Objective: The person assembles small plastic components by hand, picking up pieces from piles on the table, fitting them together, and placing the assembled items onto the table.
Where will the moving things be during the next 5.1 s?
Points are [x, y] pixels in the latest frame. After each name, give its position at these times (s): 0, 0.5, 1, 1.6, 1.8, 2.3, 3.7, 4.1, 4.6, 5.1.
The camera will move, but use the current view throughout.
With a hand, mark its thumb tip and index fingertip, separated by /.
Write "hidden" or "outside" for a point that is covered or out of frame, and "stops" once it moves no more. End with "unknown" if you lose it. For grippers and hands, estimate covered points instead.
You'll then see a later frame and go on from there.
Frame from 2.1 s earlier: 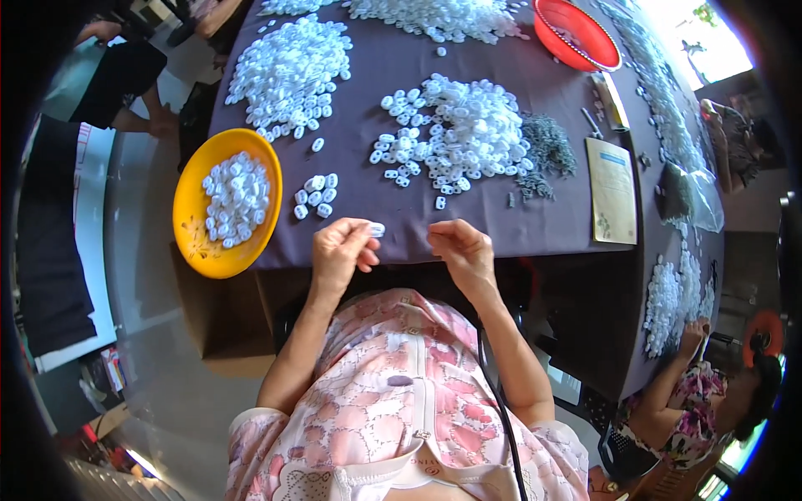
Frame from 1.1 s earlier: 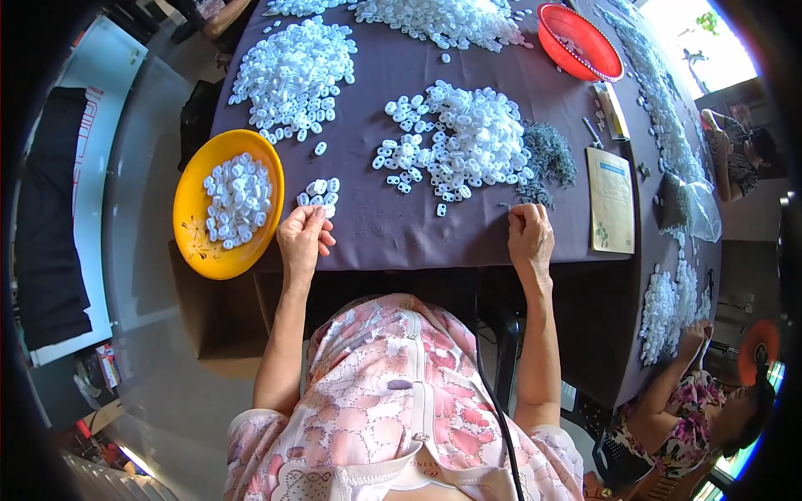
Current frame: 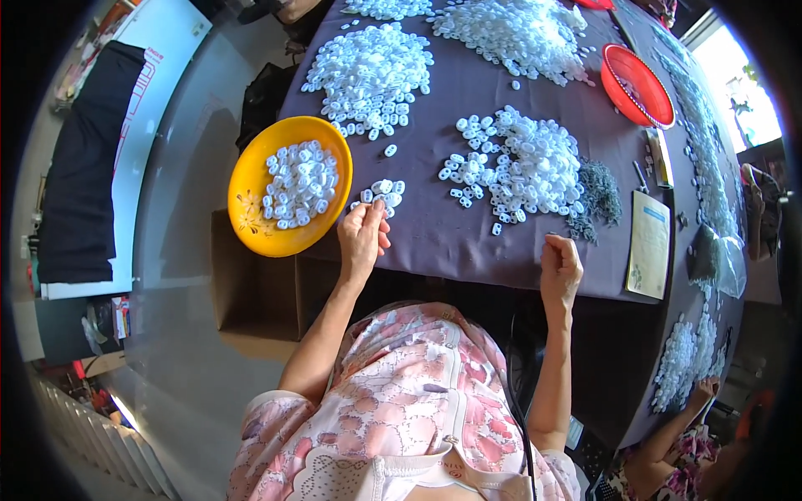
white oval plastic shell: [496, 229] [496, 229] [495, 237] [478, 254] [474, 256] [477, 261] hidden [476, 247] [480, 242] [483, 241]
white oval plastic shell: [519, 215] [519, 215] [519, 215] [519, 215] [519, 215] [519, 215] [519, 215] [519, 215] [527, 216] [494, 235]
left hand: [380, 201]/[386, 219] [482, 230]/[483, 225] [492, 237]/[487, 233] [478, 252]/[480, 248] [476, 253]/[478, 249] [478, 256]/[481, 253] [479, 255]/[481, 252] [477, 244]/[478, 241] [483, 238]/[483, 237] [483, 237]/[484, 238]
right hand: [550, 245]/[549, 240] [546, 248]/[546, 244] [542, 249]/[543, 247] [485, 259]/[489, 254] [481, 260]/[483, 255] [485, 261]/[485, 255] [485, 259]/[487, 248] [511, 240]/[510, 234] [520, 217]/[527, 215] [497, 238]/[499, 229]

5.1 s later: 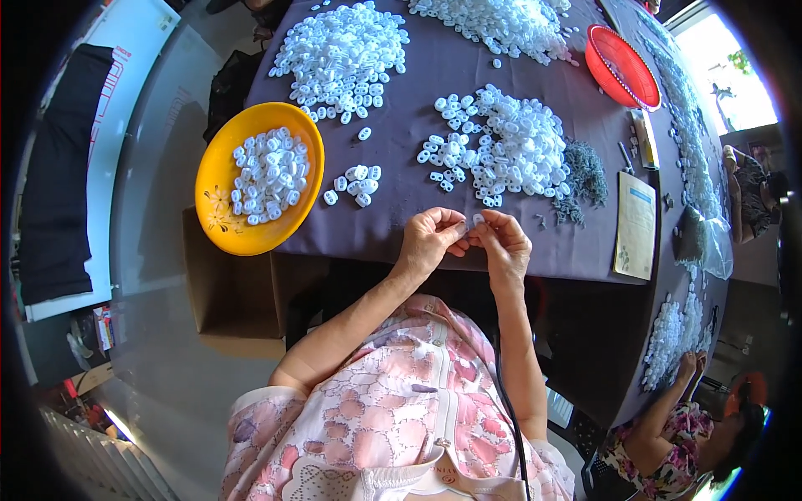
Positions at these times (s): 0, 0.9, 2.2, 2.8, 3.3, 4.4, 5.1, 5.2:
white oval plastic shell: [465, 227] [463, 228] hidden hidden hidden [467, 229] [442, 240] [438, 235]
white oval plastic shell: [477, 220] [469, 223] hidden hidden hidden [470, 227] [446, 239] [443, 234]
left hand: [464, 222]/[466, 223] [464, 222]/[466, 223] [472, 227]/[475, 220] [463, 239]/[471, 231] [460, 248]/[469, 234] [465, 220]/[465, 231] [440, 234]/[440, 243] [433, 229]/[433, 238]
right hand: [480, 222]/[481, 213] [472, 225]/[472, 215] [483, 232]/[482, 227] [482, 239]/[481, 233] [479, 244]/[477, 235] [470, 241]/[474, 223] [463, 246]/[464, 231] [475, 244]/[476, 230]

